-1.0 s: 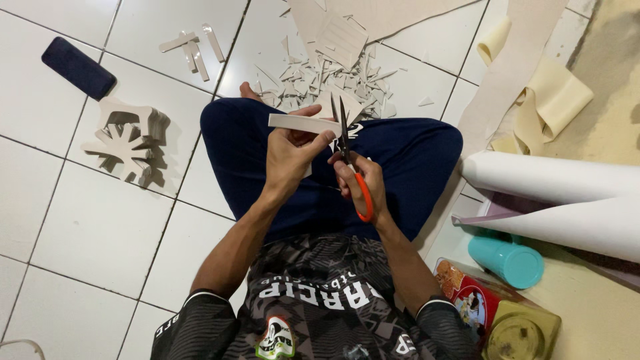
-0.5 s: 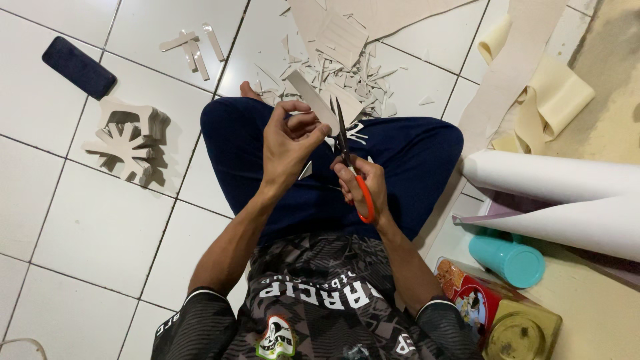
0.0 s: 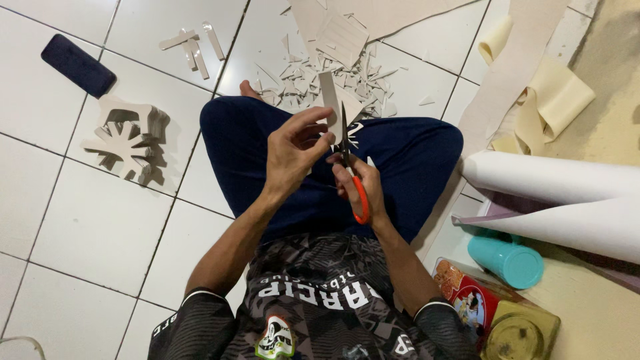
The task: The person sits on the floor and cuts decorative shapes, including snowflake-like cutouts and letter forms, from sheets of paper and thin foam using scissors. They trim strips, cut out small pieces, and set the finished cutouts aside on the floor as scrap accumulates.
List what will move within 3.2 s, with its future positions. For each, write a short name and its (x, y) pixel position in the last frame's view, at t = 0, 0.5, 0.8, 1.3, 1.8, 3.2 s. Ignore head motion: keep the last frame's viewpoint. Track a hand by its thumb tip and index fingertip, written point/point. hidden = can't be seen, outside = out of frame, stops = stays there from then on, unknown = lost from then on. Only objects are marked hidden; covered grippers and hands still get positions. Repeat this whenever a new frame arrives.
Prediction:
orange-handled scissors: (351, 168) (351, 174) (352, 173) (359, 170) (347, 173) (393, 172)
narrow beige card strip: (331, 106) (330, 116) (337, 132) (321, 130) (296, 137) (188, 56)
left hand: (331, 136)/(328, 109) (328, 128)/(324, 102) (334, 137)/(330, 113) (311, 133)/(322, 114) (286, 140)/(300, 125) (319, 111)/(306, 104)
right hand: (336, 166)/(330, 164) (336, 172)/(334, 177) (337, 167)/(329, 164) (344, 169)/(343, 178) (334, 177)/(340, 180) (391, 167)/(375, 175)

